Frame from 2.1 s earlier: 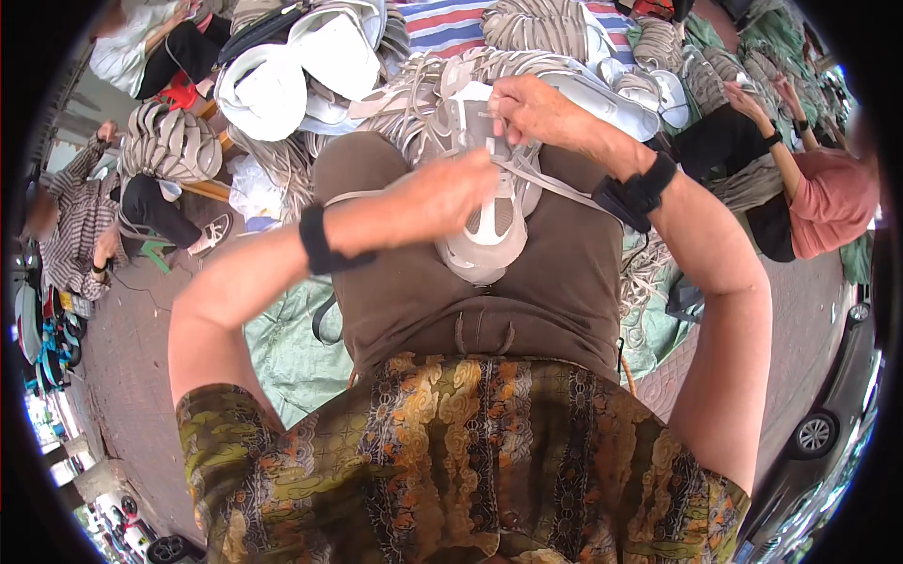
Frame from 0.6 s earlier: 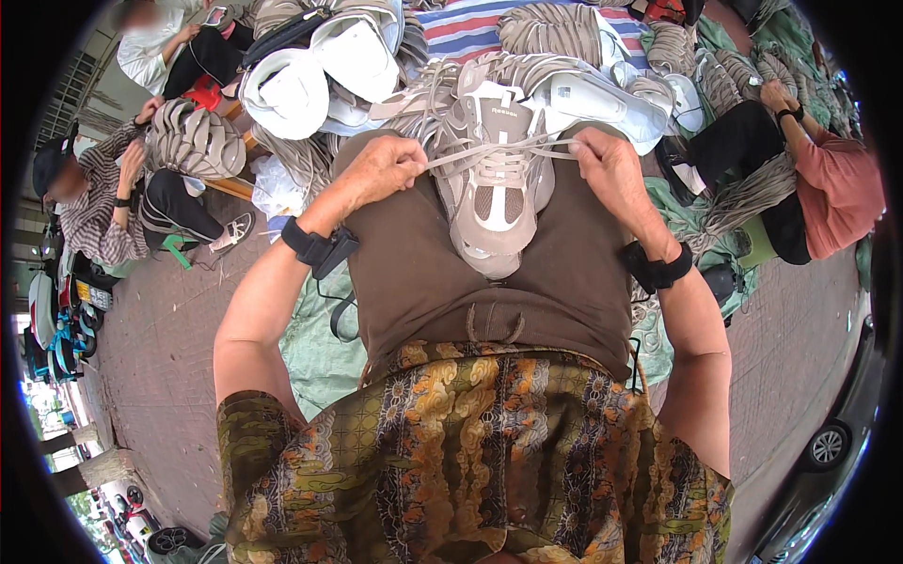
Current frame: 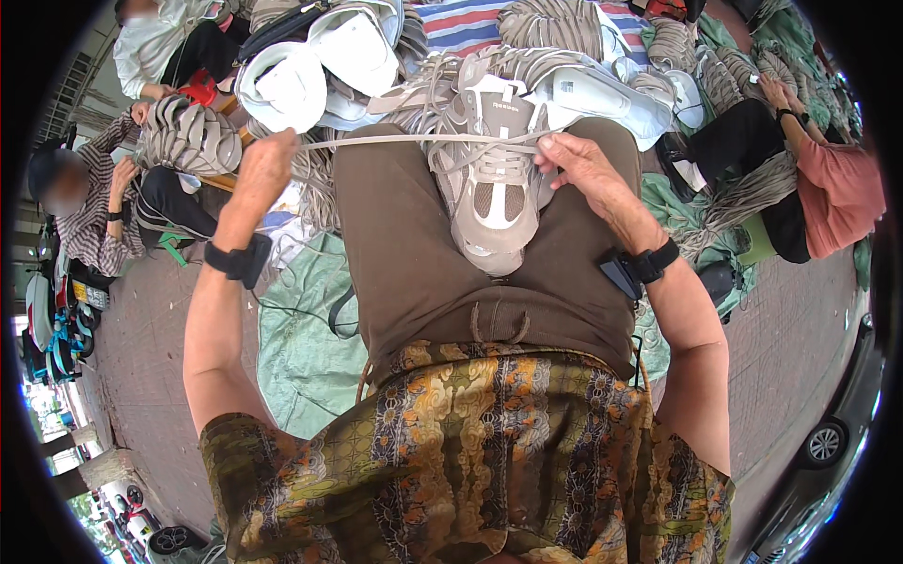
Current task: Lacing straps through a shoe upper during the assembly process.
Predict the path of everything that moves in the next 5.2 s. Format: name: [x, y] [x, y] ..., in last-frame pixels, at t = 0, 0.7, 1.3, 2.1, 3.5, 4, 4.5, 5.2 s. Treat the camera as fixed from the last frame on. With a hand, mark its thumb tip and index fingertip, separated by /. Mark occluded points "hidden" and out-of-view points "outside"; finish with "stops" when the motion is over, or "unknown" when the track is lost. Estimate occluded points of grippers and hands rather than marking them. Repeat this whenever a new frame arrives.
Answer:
flat beige shoelace: [477, 140] [490, 136] [504, 137] [519, 135] [513, 133] [437, 121] [207, 78] [566, 147]
left hand: [293, 146]/[290, 145] [460, 156]/[453, 145] [467, 135]/[475, 129] [469, 129]/[472, 119] [442, 136]/[445, 128] [236, 93]/[254, 83] [107, 138]/[138, 107] [547, 138]/[554, 134]
right hand: [543, 139]/[534, 153] [530, 136]/[530, 127] [532, 134]/[538, 131] [664, 160]/[665, 157] [678, 178]/[677, 175] [506, 108]/[499, 85] [215, 72]/[260, 119] [613, 139]/[599, 117]

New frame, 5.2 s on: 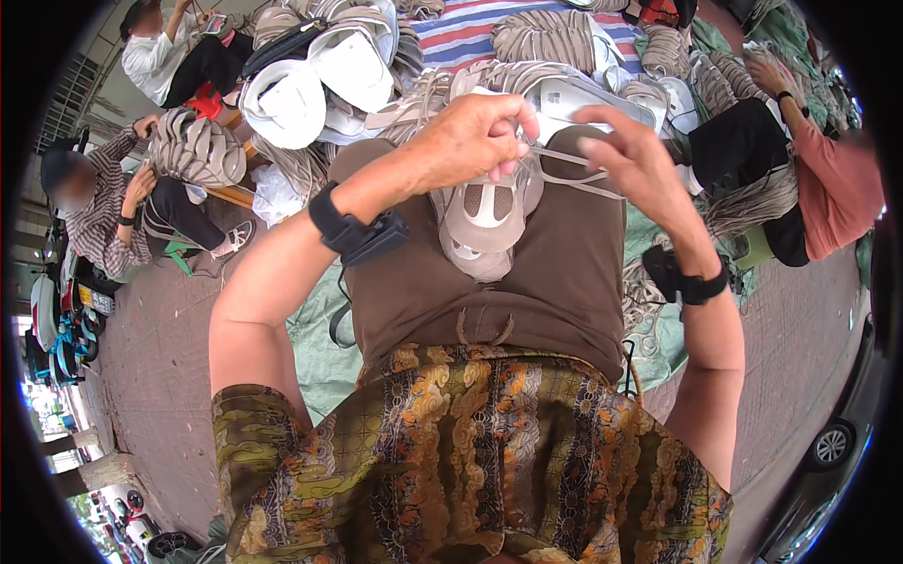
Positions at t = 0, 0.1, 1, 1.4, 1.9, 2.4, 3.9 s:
flat beige shoelace: [543, 154] [536, 147] [496, 152] [493, 155] [488, 160] stops
left hand: [524, 146]/[531, 142] [529, 138]/[533, 132] [490, 103]/[491, 92] [492, 113]/[495, 98] [490, 119]/[494, 102] [492, 125]/[504, 112] [477, 141]/[471, 137]
right hand: [590, 144]/[577, 124] [542, 140]/[529, 131] [526, 135]/[531, 132] [520, 142]/[520, 134] [509, 146]/[510, 141] [513, 152]/[511, 142] [503, 146]/[501, 142]

